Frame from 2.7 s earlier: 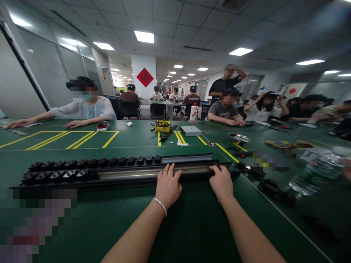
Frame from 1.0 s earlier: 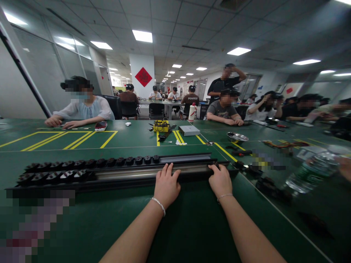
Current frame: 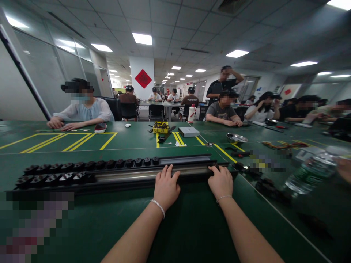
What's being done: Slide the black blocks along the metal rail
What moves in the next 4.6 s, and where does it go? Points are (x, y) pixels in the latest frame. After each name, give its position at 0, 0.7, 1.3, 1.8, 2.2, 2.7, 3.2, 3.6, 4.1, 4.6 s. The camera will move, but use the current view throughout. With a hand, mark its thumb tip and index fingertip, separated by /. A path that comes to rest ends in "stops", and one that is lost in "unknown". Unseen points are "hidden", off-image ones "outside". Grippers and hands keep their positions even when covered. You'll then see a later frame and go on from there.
right hand: (214, 176)/(210, 168) (215, 175)/(210, 168) (215, 175)/(210, 167) (216, 175)/(210, 168) (216, 175)/(211, 168) (216, 175)/(211, 168) (216, 175)/(211, 167) (215, 175)/(212, 165) (214, 167)/(218, 166) (213, 167)/(217, 168)

